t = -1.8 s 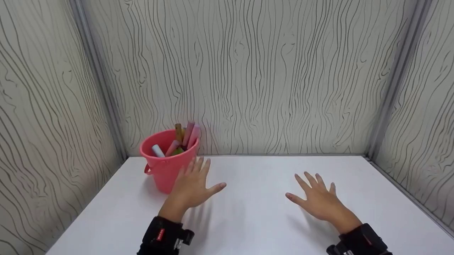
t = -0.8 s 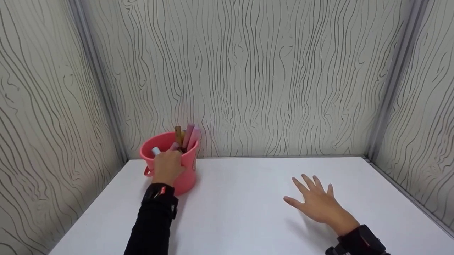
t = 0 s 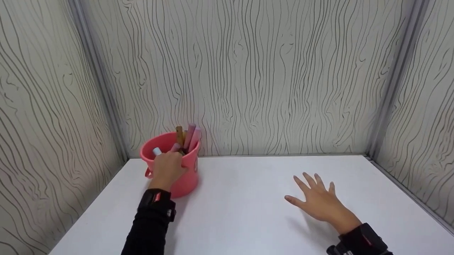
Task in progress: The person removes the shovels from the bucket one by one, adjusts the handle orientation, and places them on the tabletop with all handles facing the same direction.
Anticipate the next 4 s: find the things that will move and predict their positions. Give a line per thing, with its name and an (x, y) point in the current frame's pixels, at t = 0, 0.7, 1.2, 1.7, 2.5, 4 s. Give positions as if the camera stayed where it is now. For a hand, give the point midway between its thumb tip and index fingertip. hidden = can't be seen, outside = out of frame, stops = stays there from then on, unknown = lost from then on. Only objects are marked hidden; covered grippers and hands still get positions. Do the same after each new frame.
pink plastic bucket: (172, 165) (179, 175) (187, 184) (199, 187) (204, 188) (202, 188)
left hand: (190, 171) (197, 184) (204, 197) (212, 199) stops

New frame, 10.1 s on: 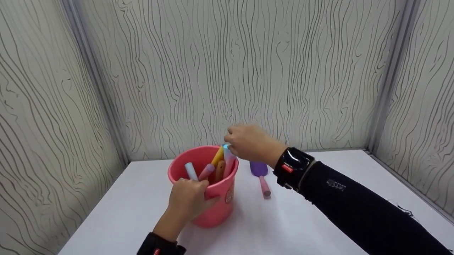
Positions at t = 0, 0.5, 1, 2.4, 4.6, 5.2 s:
purple shovel with pink handle: (228, 166) hidden hidden (234, 164) (289, 180) (287, 179)
right hand: (235, 151) (229, 168) (229, 174) (250, 172) (295, 189) (295, 196)

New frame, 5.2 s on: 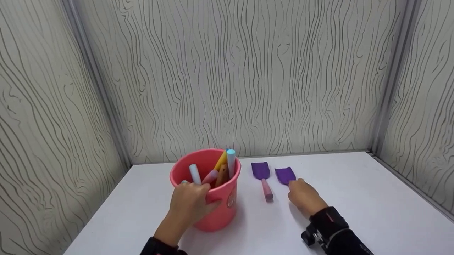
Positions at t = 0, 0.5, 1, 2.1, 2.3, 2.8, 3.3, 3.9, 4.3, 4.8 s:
purple shovel with pink handle: (289, 182) (290, 185) (290, 185) (286, 179) (286, 179) (283, 179) (283, 178) (282, 179) (282, 179) (282, 174)
right hand: (297, 199) (299, 197) (298, 198) (292, 190) (292, 190) (291, 191) (288, 191) (288, 191) (288, 191) (289, 182)

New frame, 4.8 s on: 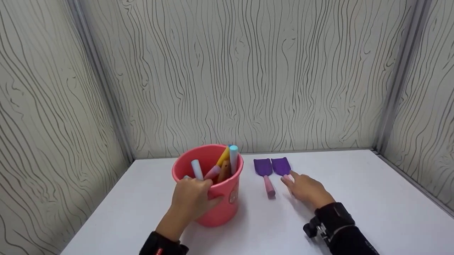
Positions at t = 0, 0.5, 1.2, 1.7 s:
right hand: (292, 179) (257, 162) (238, 169) unknown

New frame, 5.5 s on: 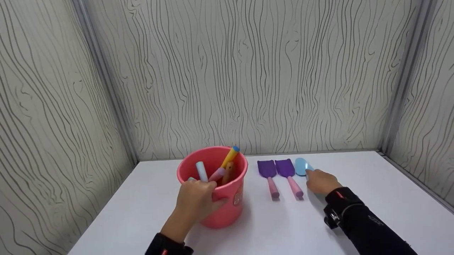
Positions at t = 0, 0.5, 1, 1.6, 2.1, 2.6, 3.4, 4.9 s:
right hand: (315, 182) (320, 190) (321, 192) (320, 191) (320, 191) (321, 186) (252, 167) (240, 184)

